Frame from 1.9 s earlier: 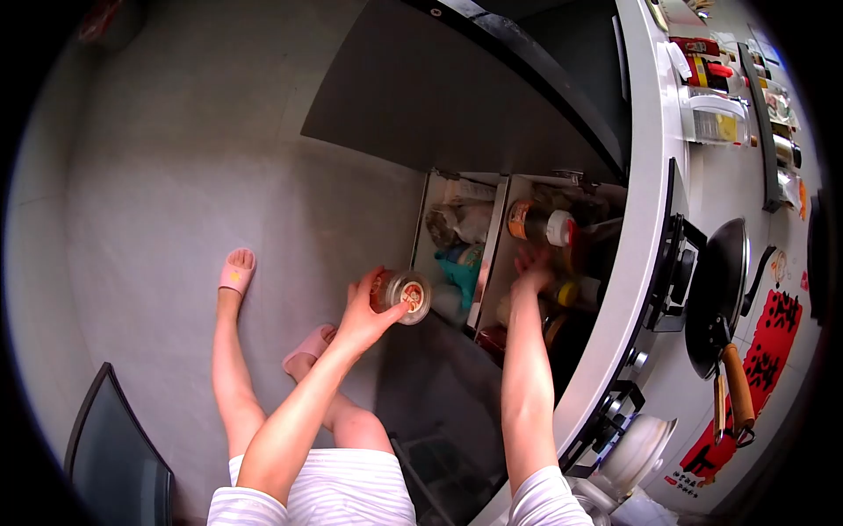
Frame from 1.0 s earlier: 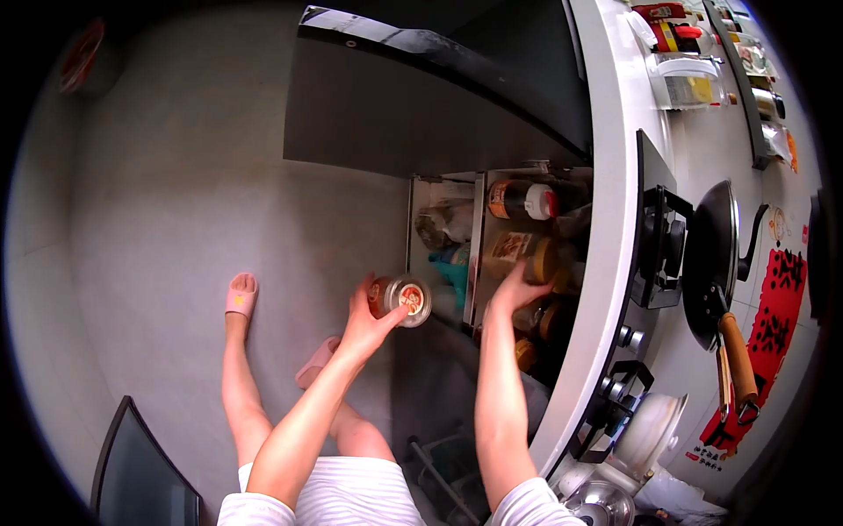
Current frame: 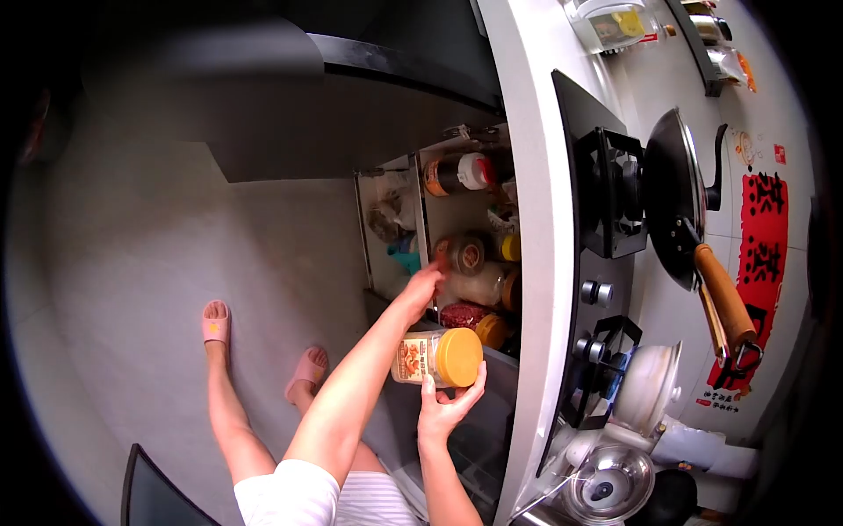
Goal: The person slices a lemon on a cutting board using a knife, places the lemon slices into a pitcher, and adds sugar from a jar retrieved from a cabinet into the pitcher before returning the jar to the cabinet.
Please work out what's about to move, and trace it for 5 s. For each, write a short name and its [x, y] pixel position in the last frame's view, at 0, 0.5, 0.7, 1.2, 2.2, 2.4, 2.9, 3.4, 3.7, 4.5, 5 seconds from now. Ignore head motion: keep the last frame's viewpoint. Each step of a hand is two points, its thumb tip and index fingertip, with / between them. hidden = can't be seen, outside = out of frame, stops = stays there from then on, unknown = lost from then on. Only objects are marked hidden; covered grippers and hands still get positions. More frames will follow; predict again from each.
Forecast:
clear plastic sugar jar: [429, 358] [410, 378] [399, 393] hidden hidden hidden outside [695, 24] [696, 26] [713, 38] [695, 48]
yellow jar lid: [460, 356] [500, 367] [558, 391] hidden hidden hidden hidden outside outside outside outside
dark cabinet door: [336, 112] [336, 112] [356, 125] [381, 198] hidden hidden hidden hidden hidden hidden hidden
left hand: [442, 275]/[446, 262] [219, 82]/[209, 12] [197, 80]/[212, 50] [200, 316]/[235, 230] unknown
right hand: [424, 380]/[482, 363] [481, 444]/[517, 363] [523, 525]/[569, 367] unknown

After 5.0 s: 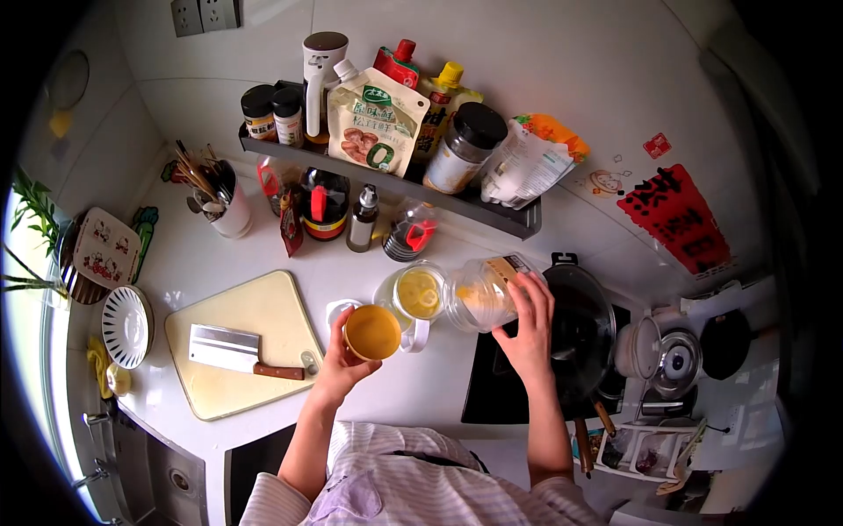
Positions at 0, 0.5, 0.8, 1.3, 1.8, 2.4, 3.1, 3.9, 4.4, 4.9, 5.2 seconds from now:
clear plastic sugar jar: [490, 292] [488, 287] [487, 287] [486, 287] [486, 284] [486, 286] [483, 304] [454, 389] [481, 473] [494, 524] outside
yellow jar lid: [371, 333] [372, 330] [370, 328] [371, 328] [372, 327] [370, 328] [355, 381] [365, 423] [456, 493] outside outside

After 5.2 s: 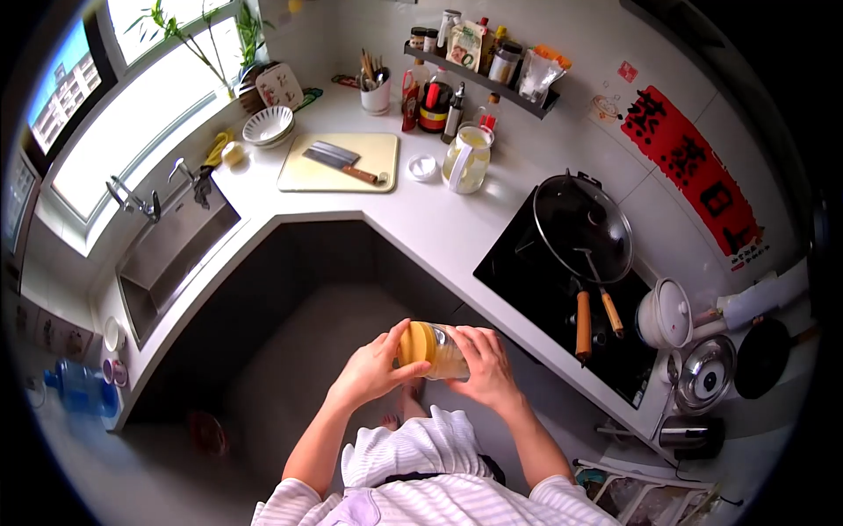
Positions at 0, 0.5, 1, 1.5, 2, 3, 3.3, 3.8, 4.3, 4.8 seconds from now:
clear plastic sugar jar: [445, 352] [518, 432] [582, 423] [556, 424] [501, 379] [501, 320] hidden hidden hidden hidden
yellow jar lid: [418, 350] [508, 422] [600, 407] [571, 406] [516, 367] [513, 310] hidden hidden hidden hidden
dark cabinet door: [520, 375] [520, 375] [525, 365] [483, 365] [434, 358] [422, 359] [443, 358] [511, 360] [513, 353] [495, 351]
left hand: [429, 371]/[407, 322] [494, 434]/[496, 399] [541, 364]/[532, 353] [506, 383]/[495, 382] [420, 384]/[411, 384] [416, 380]/[408, 380] [435, 390]/[427, 391] [532, 374]/[527, 379] [538, 367]/[532, 362] [455, 384]/[459, 375]
right hand: [452, 379]/[450, 328] [510, 447]/[540, 414] [583, 438]/[601, 415] [562, 435]/[573, 412] [499, 387]/[517, 376] [496, 343]/[491, 343] [497, 376]/[494, 371] [574, 402]/[568, 400] [568, 413]/[561, 412] [503, 376]/[493, 372]

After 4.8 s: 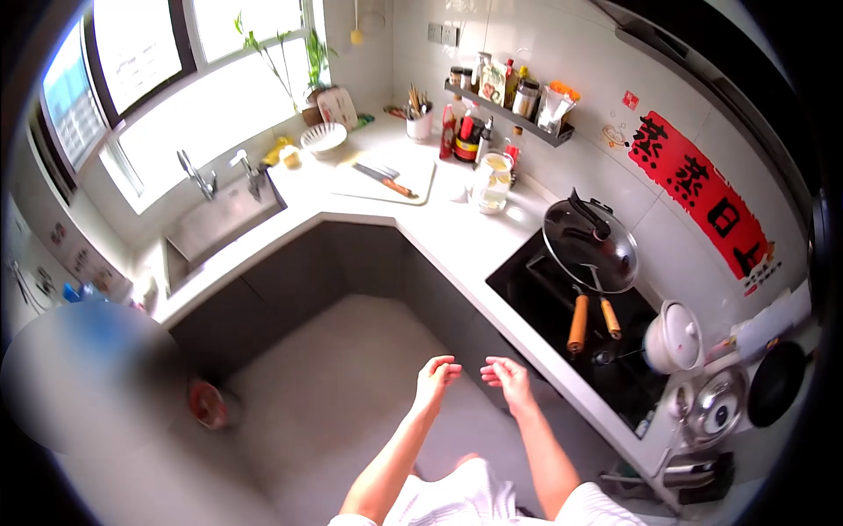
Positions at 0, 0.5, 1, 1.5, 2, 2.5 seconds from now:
white pitcher lid: [456, 191] [456, 191] [456, 191] [451, 187] [443, 153] [459, 140]
left hand: [448, 364]/[454, 359] [393, 274]/[401, 270] [384, 204]/[391, 203] [386, 179]/[391, 182] [438, 163]/[437, 162] [454, 156]/[455, 160]
right hand: [495, 364]/[487, 360] [471, 269]/[465, 269] [444, 201]/[457, 204] [453, 200]/[450, 204] [458, 166]/[464, 170] [460, 160]/[458, 139]

